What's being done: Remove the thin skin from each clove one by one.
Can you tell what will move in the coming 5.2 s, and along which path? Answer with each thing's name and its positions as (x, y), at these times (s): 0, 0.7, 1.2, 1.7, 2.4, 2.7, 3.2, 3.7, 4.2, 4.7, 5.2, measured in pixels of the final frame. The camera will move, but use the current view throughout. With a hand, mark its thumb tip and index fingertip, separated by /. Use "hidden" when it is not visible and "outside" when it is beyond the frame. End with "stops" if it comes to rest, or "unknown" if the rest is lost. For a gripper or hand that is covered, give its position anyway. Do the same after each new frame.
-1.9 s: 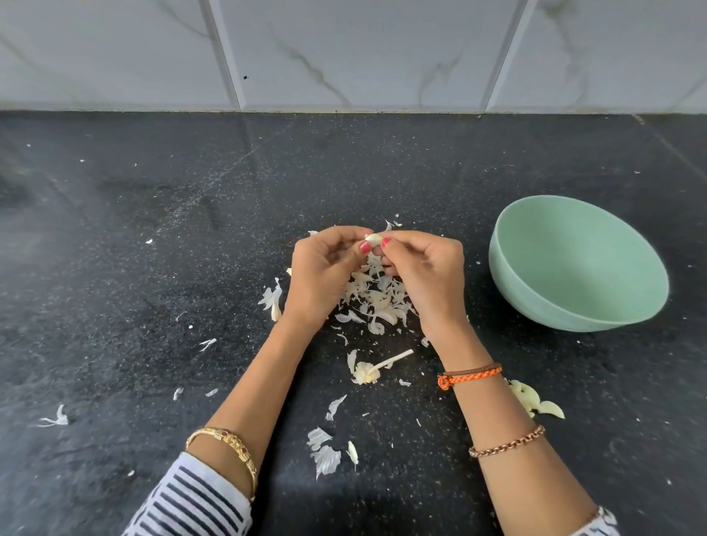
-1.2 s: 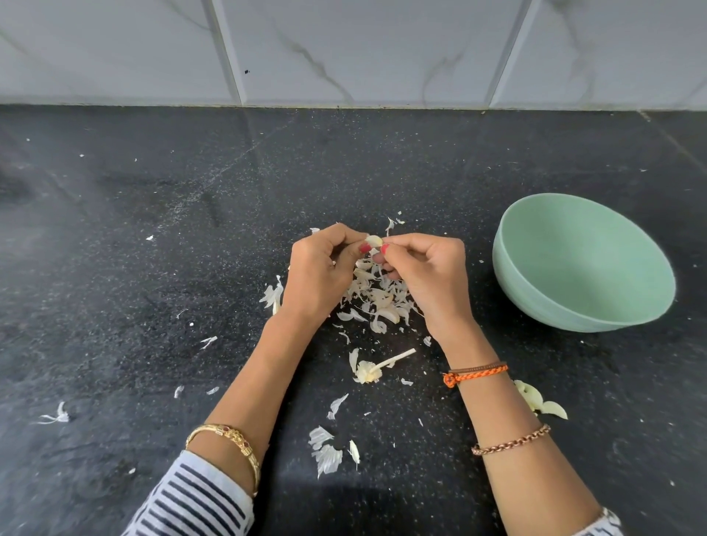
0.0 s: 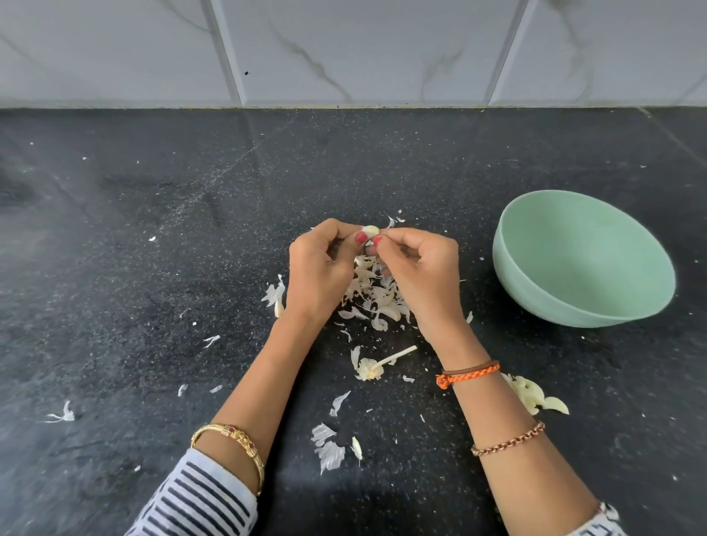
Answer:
small garlic clove: (370, 231) (372, 235) (374, 239) (382, 245) (363, 219) (345, 213) (371, 241) (373, 243) (366, 241) stops
left hand: (359, 230)/(367, 232) (364, 234)/(372, 227) (365, 238)/(372, 235) (368, 243)/(377, 241) (363, 224)/(381, 226) (347, 213)/(362, 216) (367, 228)/(367, 251) (365, 229)/(368, 244) (357, 225)/(357, 248) (363, 225)/(364, 247) (358, 226)/(359, 241)
right hand: (377, 238)/(364, 233) (377, 242)/(368, 236) (375, 243)/(370, 236) (385, 247)/(378, 242) (389, 240)/(378, 243) (392, 235)/(388, 240) (384, 232)/(381, 223) (385, 240)/(372, 237) (383, 240)/(372, 240) (407, 227)/(396, 221) (375, 249)/(362, 237)

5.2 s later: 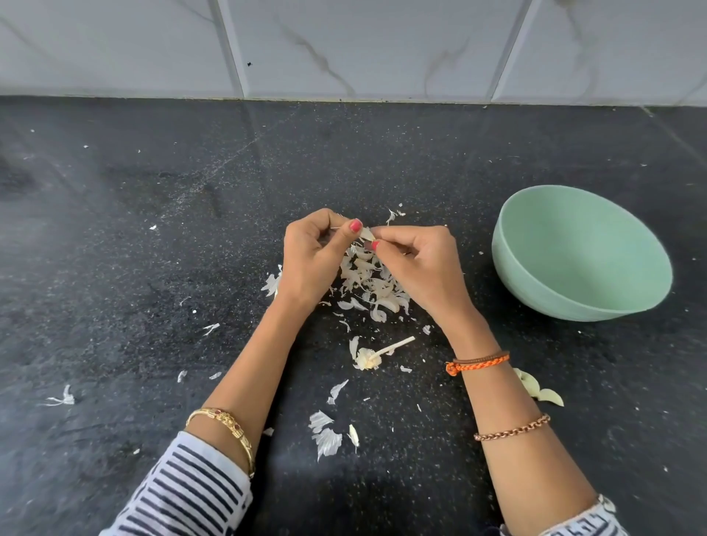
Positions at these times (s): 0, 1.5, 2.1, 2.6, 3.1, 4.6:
small garlic clove: (367, 234) (379, 237) (360, 236) (367, 246) (363, 239) (363, 252)
left hand: (358, 218)/(359, 232) (374, 223)/(384, 242) (355, 214)/(345, 239) (367, 223)/(355, 241) (361, 215)/(345, 243) (362, 228)/(346, 248)
right hand: (375, 241)/(362, 228) (383, 232)/(374, 231) (374, 230)/(363, 232) (376, 235)/(369, 242) (387, 229)/(380, 224) (379, 253)/(372, 261)

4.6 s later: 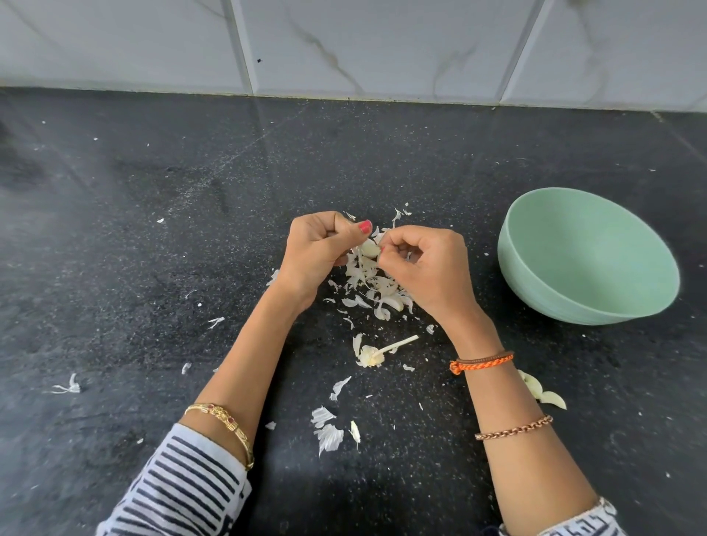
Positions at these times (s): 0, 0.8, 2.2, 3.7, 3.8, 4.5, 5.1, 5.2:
small garlic clove: (369, 250) (361, 227) (372, 232) (375, 232) (375, 232) (367, 223) (376, 229) (374, 231)
left hand: (368, 226)/(352, 246) (349, 206)/(353, 224) (364, 212)/(358, 233) (373, 214)/(367, 234) (373, 215)/(367, 238) (357, 204)/(354, 226) (362, 211)/(364, 236) (362, 209)/(359, 239)
right hand: (384, 251)/(377, 259) (375, 231)/(366, 221) (380, 237)/(372, 240) (381, 227)/(380, 228) (380, 230)/(380, 229) (381, 220)/(377, 220) (377, 238)/(372, 226) (376, 238)/(371, 227)

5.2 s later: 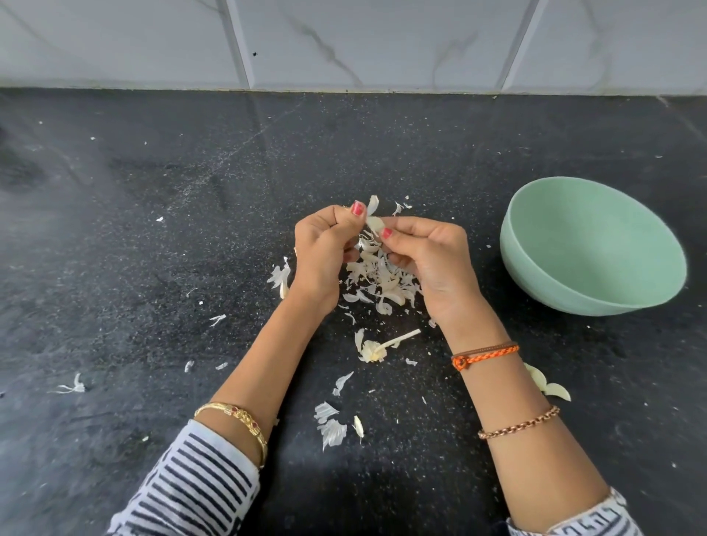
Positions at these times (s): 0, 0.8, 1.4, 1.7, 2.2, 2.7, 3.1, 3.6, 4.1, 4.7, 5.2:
small garlic clove: (374, 224) (377, 219) (404, 208) (414, 197) (452, 285) (510, 362) (519, 360) (530, 357) stops
small garlic clove: hidden hidden hidden hidden hidden hidden hidden hidden hidden (402, 209) (397, 222)
left hand: (362, 203)/(359, 233) (357, 200)/(366, 234) (362, 211)/(357, 255) (356, 223)/(371, 200) (377, 262)/(395, 248) (388, 268)/(410, 256) (379, 267)/(401, 254) (337, 259)/(368, 233) (345, 252)/(369, 232) (344, 225)/(361, 201) (374, 210)/(385, 196)
right hand: (376, 232)/(371, 221) (385, 223)/(381, 213) (406, 215)/(404, 206) (421, 205)/(417, 194) (450, 287)/(450, 285) (518, 369)/(516, 359) (489, 351)/(487, 336) (381, 293)/(385, 254) (377, 279)/(393, 258) (400, 206)/(390, 209) (395, 222)/(401, 204)

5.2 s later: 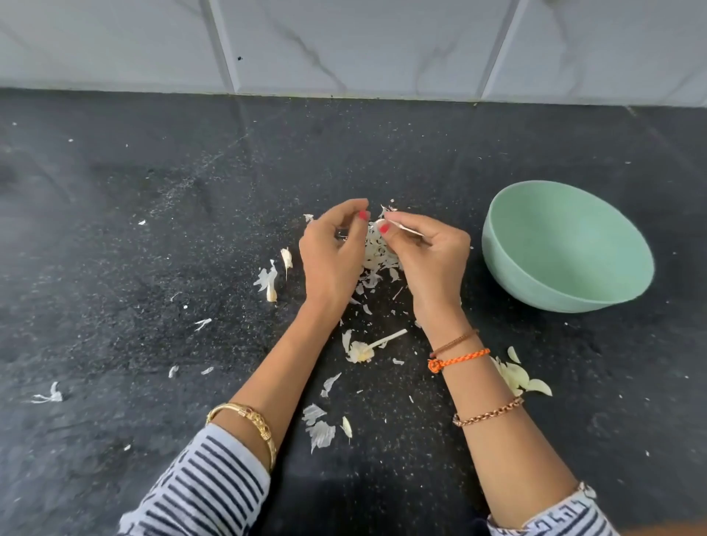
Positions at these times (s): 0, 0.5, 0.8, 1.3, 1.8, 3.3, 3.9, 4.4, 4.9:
left hand: (360, 213)/(370, 199) (373, 215)/(382, 210) (371, 211)/(380, 208) (372, 217)/(380, 214) (372, 219)/(348, 203) (363, 220)/(353, 212) (364, 216)/(372, 202) (365, 218)/(366, 206) (365, 225)/(356, 217)
right hand: (381, 224)/(386, 207) (383, 221)/(384, 208) (378, 225)/(376, 208) (373, 230)/(377, 223) (377, 226)/(376, 223) (374, 231)/(374, 217) (381, 228)/(377, 209) (383, 229)/(379, 208) (392, 224)/(383, 202)

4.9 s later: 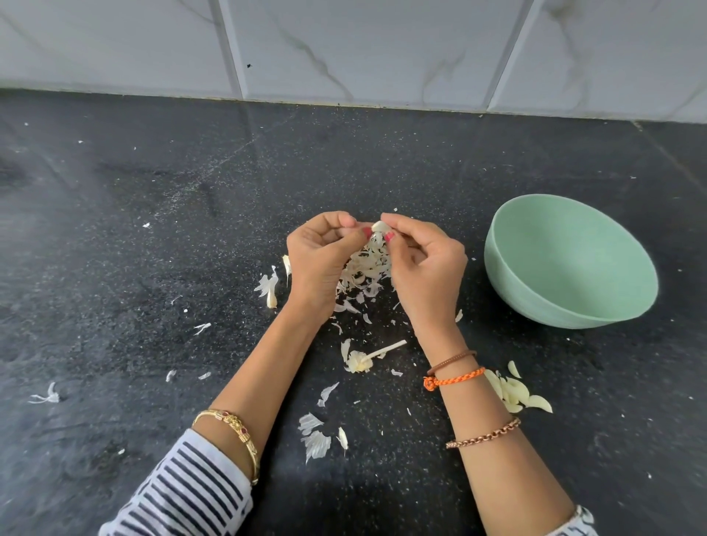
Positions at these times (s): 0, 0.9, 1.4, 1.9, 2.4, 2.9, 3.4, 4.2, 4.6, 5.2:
small garlic clove: (380, 228) (375, 227) (398, 216) (379, 225) (380, 227) (378, 232) (398, 221) (374, 235) (375, 238) (386, 234)
left hand: (367, 234)/(359, 226) (364, 232)/(358, 221) (349, 234)/(370, 230) (367, 224)/(372, 216) (368, 225)/(370, 215) (368, 231)/(370, 216) (339, 219)/(357, 221) (367, 221)/(367, 211) (371, 224)/(369, 217) (382, 229)/(385, 227)
right hand: (395, 234)/(386, 211) (396, 229)/(385, 211) (393, 225)/(393, 208) (380, 228)/(376, 213) (383, 234)/(378, 221) (385, 235)/(379, 223) (394, 230)/(392, 217) (367, 244)/(369, 227) (366, 249)/(371, 236) (381, 240)/(386, 232)

